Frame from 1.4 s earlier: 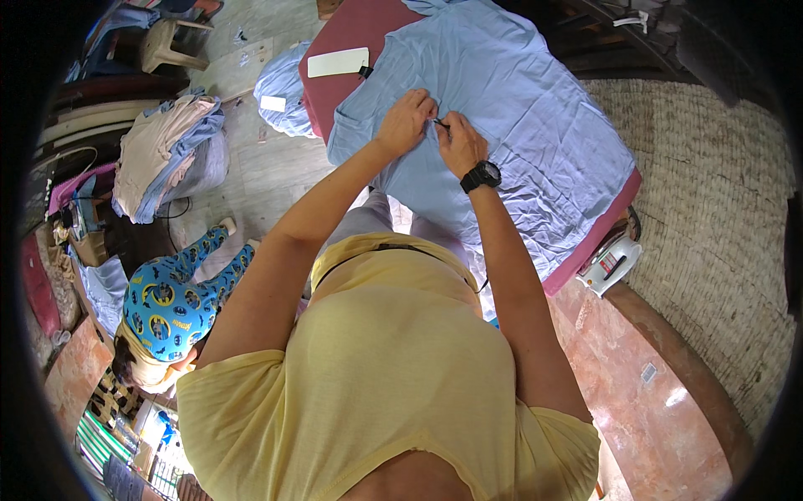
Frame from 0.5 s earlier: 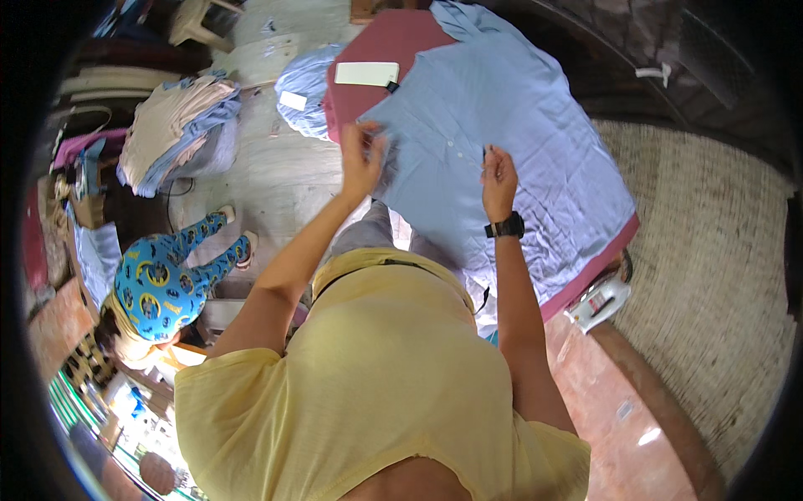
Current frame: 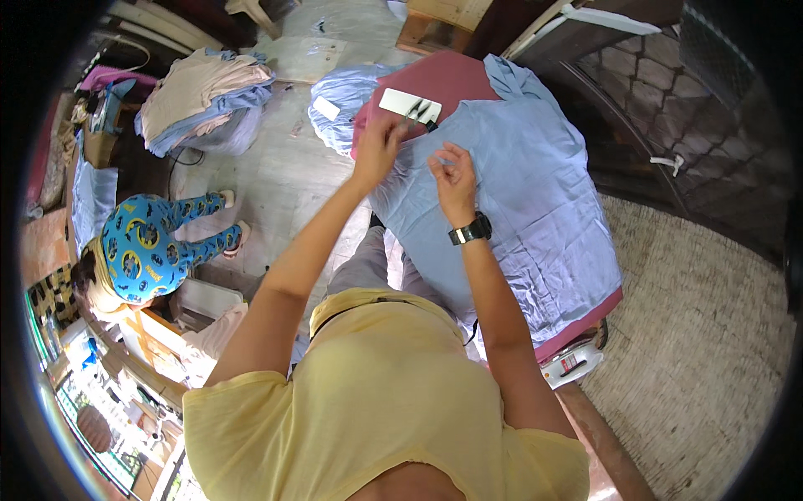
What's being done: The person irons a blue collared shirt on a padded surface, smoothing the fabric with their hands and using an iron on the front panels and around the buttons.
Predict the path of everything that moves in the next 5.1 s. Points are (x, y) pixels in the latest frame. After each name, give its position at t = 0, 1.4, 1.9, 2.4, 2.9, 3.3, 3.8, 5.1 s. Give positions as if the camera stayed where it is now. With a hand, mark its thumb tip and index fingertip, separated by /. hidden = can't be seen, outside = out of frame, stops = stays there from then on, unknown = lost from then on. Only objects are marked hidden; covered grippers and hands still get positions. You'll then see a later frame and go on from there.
light blue buttoned shirt: (512, 207) (518, 241) (525, 251) (551, 296) (555, 295) (544, 285) (538, 287) (554, 290)
small dark thread snips: (417, 113) hidden (449, 74) stops
left hand: (404, 130)/(400, 126) (466, 67)/(466, 58) (559, 291)/(569, 299) (561, 304)/(561, 314) (556, 308)/(552, 315) (546, 305)/(550, 313) (545, 306)/(552, 315) (568, 296)/(574, 298)
right hand: (432, 160)/(442, 148) (599, 276)/(604, 283) (504, 337)/(512, 342) (502, 337)/(515, 340) (497, 346)/(520, 336) (500, 337)/(500, 342) (502, 342)/(499, 351) (542, 325)/(550, 331)

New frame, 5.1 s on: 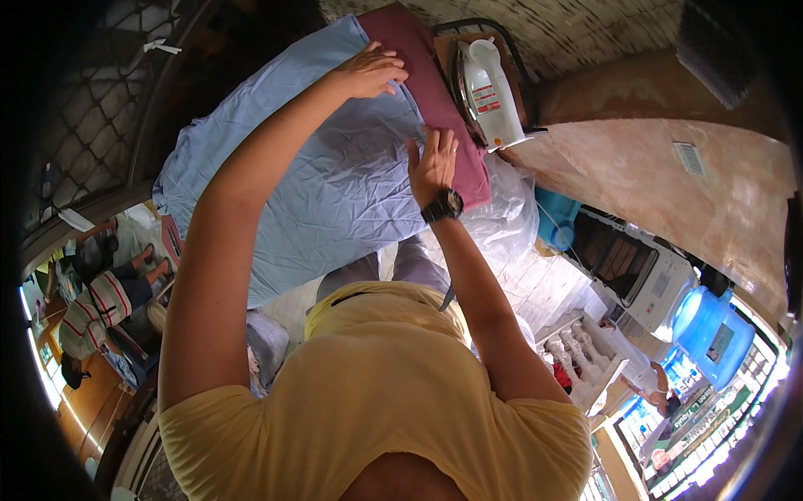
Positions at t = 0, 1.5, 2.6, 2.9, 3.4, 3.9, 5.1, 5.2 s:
light blue buttoned shirt: (311, 163) (294, 182) (292, 182) (295, 183) (306, 174) (298, 179) (308, 161) (308, 160)
left hand: (387, 95)/(391, 85) (241, 249)/(226, 253) (213, 242)/(213, 249) (215, 242)/(215, 249) (218, 234)/(206, 240) (380, 174)/(387, 159) (401, 150)/(426, 138) (398, 151)/(427, 139)
right hand: (413, 142)/(424, 132) (407, 143)/(392, 120) (412, 141)/(400, 115) (407, 145)/(400, 115) unknown

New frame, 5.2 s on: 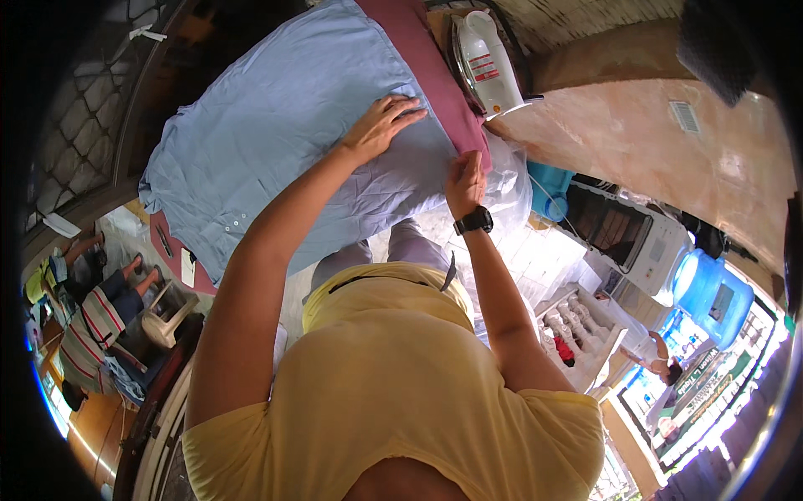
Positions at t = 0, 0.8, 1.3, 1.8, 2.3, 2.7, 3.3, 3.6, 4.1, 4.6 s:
light blue buttoned shirt: (301, 140) (291, 146) (294, 160) (295, 156) (299, 153) (296, 150) (296, 143) (293, 141) (301, 143) (301, 139)
left hand: (395, 125)/(424, 111) (386, 155)/(395, 124) (226, 241)/(210, 247) (210, 228)/(206, 239) (205, 230)/(201, 240) (240, 184)/(230, 177) (412, 151)/(424, 122) (418, 151)/(429, 121) (424, 159)/(440, 128) (429, 152)/(444, 126)
right hand: (455, 165)/(463, 159) (412, 106)/(404, 98) (420, 112)/(407, 91) (421, 112)/(408, 87) (423, 119)/(407, 91) (421, 124)/(404, 93) (425, 139)/(439, 132) (428, 136)/(441, 132) (460, 175)/(476, 170) (489, 36)/(510, 49)

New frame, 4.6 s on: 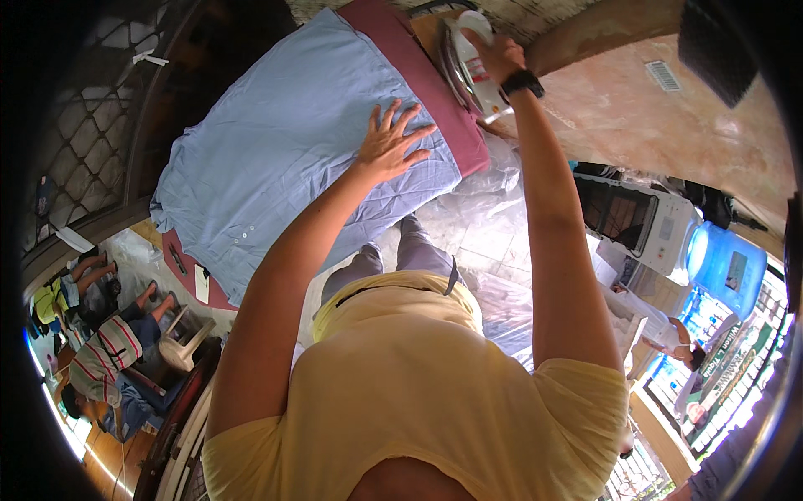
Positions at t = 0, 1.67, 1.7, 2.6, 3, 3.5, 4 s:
light blue buttoned shirt: (301, 153) (303, 165) (302, 164) (286, 174) (299, 175) stops
white clothes iron: (477, 65) (440, 143) (431, 138) (417, 110) (411, 103) (424, 98) (423, 95)
left hand: (424, 152)/(435, 125) (390, 87)/(390, 77) (389, 85)/(389, 75) (263, 215)/(253, 211) (238, 256)/(223, 267) (217, 247)/(214, 257) (211, 254)/(211, 262)
right hand: (463, 33)/(486, 43) (422, 144)/(450, 139) (416, 140)/(445, 134) (401, 108)/(434, 99) (399, 106)/(416, 90) (430, 106)/(424, 81) (433, 106)/(429, 81)

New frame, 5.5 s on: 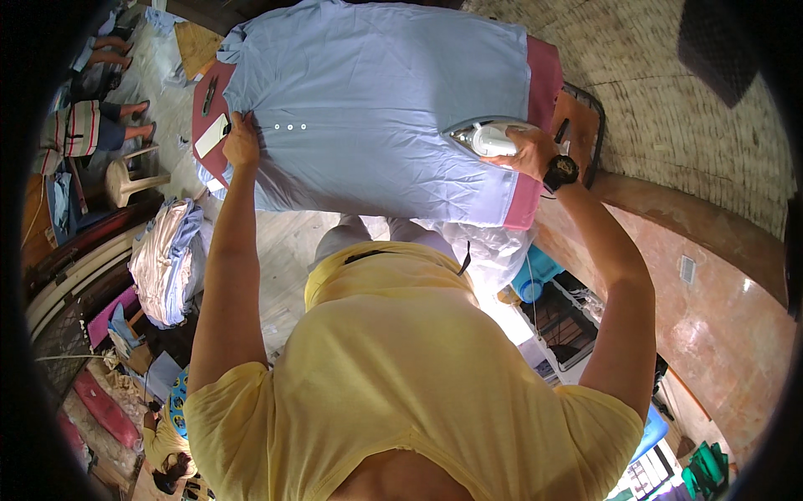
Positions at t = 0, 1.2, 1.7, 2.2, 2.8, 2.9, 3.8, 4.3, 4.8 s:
white clothes iron: (492, 140) (474, 138) (490, 150) (473, 139) (452, 139) (451, 134) (410, 131) (380, 126) (353, 117)
right hand: (486, 159)/(504, 134) (469, 152)/(484, 127) (483, 167)/(504, 145) (468, 157)/(488, 135) (452, 155)/(469, 130) (449, 150)/(466, 126) (406, 146)/(430, 121) (376, 141)/(397, 115) (348, 139)/(369, 111)

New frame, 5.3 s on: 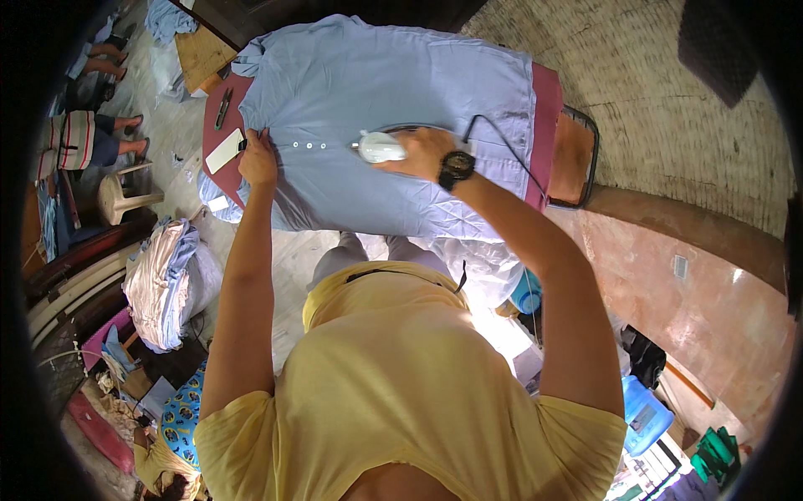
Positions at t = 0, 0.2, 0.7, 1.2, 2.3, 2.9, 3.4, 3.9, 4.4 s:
white clothes iron: (389, 148) (459, 153) (393, 144) (347, 127) (381, 143) (368, 139) (345, 127) (330, 122) (329, 117)
left hand: (267, 130)/(255, 138) (268, 128)/(258, 136) (269, 129)/(260, 136) (272, 129)/(263, 137) (319, 134)/(317, 126) (314, 134)/(308, 126) (297, 128)/(296, 120) (272, 136)/(263, 139) (270, 143)/(269, 137)
right hand: (380, 169)/(395, 141) (454, 170)/(466, 146) (387, 164)/(406, 139) (344, 143)/(361, 115) (376, 159)/(400, 137) (363, 155)/(388, 133) (341, 144)/(358, 115) (324, 137)/(341, 107) (325, 131)/(344, 106)

